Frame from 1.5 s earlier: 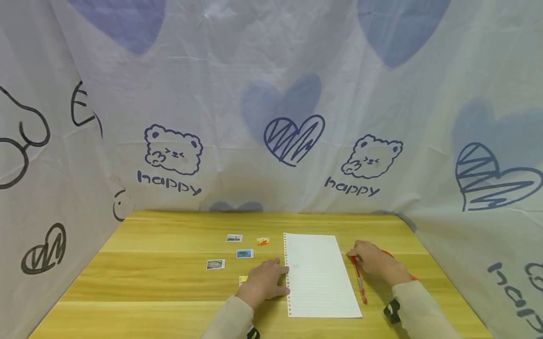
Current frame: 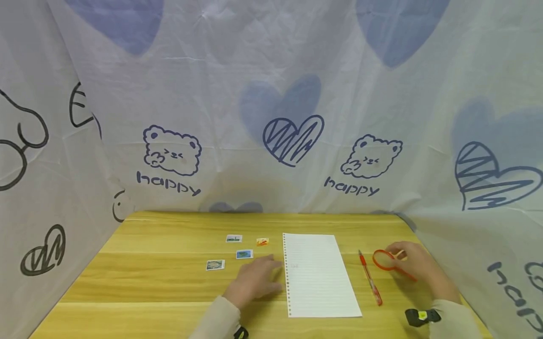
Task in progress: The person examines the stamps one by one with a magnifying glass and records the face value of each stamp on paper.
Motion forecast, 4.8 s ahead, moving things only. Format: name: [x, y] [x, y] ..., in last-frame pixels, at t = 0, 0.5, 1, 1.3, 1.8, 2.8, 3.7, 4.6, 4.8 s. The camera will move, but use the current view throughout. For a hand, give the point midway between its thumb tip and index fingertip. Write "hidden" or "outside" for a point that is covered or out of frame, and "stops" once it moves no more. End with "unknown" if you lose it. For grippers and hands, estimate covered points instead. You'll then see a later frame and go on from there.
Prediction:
orange-red magnifying glass: [395, 266] [395, 266] [394, 265] [395, 266] [395, 266] [392, 261] [342, 245] [298, 244] [289, 245]
left hand: [280, 270] [253, 259] [218, 256] [211, 258] stops
right hand: [379, 252] [388, 256] [390, 258] [389, 259] [389, 262] [387, 260] [340, 244] [298, 243] [291, 243]

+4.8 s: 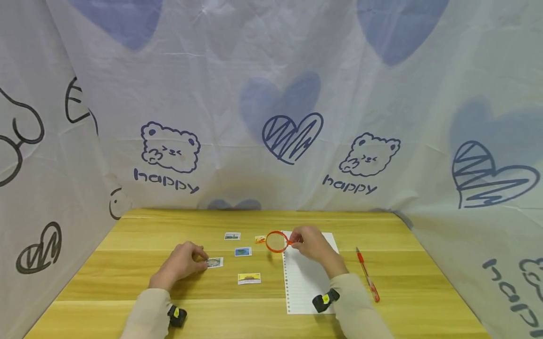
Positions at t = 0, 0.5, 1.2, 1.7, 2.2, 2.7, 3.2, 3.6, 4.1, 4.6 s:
orange-red magnifying glass: [288, 243] [270, 242] [249, 246] [238, 248] [233, 253] [232, 256] [234, 257] [232, 257] [232, 257] [236, 254]
right hand: [289, 241] [271, 240] [252, 242] [242, 245] [237, 249] [236, 252] [237, 253] [237, 253] [236, 254] [240, 251]

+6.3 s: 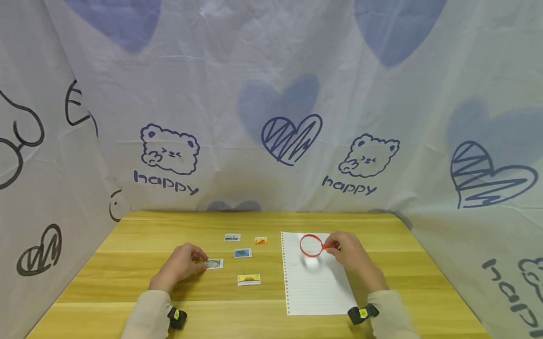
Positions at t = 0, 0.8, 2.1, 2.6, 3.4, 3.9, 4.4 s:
orange-red magnifying glass: [322, 247] [361, 251] [398, 258] [400, 262] [402, 265] stops
right hand: [322, 245] [358, 248] [393, 256] [394, 259] [397, 261] stops

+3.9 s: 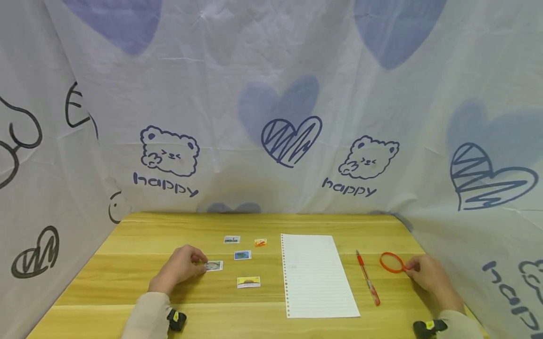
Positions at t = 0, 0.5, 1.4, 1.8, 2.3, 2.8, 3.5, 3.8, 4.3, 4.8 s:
left hand: [209, 261] [208, 261] [210, 259] [235, 258] [266, 265] [282, 270] [284, 274] stops
right hand: [398, 265] [398, 266] [384, 251] [368, 251] [354, 252] [353, 256] [355, 261] stops

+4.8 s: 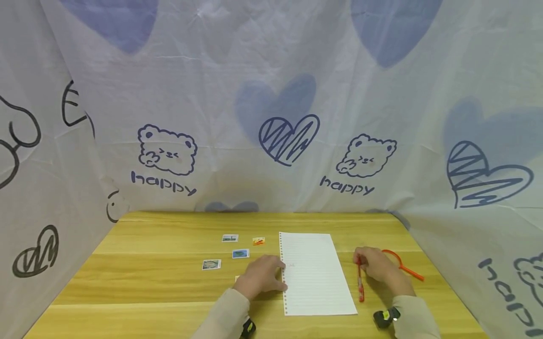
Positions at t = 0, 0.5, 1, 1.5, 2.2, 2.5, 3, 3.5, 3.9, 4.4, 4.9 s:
red pen: [360, 276] [360, 276] [363, 248] [349, 237] [343, 237] [339, 240] [334, 245] [327, 247] [321, 249] stops
right hand: [353, 261] [353, 261] [345, 249] [334, 244] [322, 242] [318, 244] [309, 248] [303, 250] [299, 254] stops

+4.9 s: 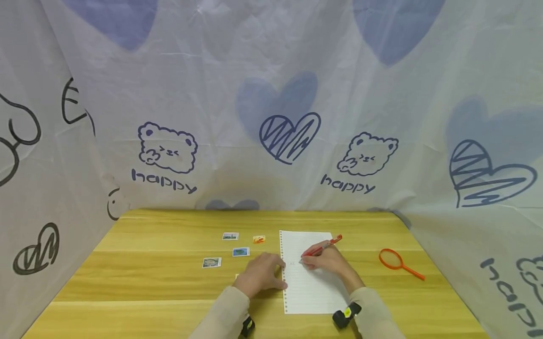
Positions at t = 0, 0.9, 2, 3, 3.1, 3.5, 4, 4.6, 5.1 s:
red pen: [321, 249] [323, 248] [324, 248] [325, 247] [324, 247] [326, 247] [346, 238] [353, 255] [362, 263]
right hand: [300, 255] [301, 254] [303, 253] [304, 254] [304, 255] [305, 254] [321, 242] [333, 246] [347, 250]

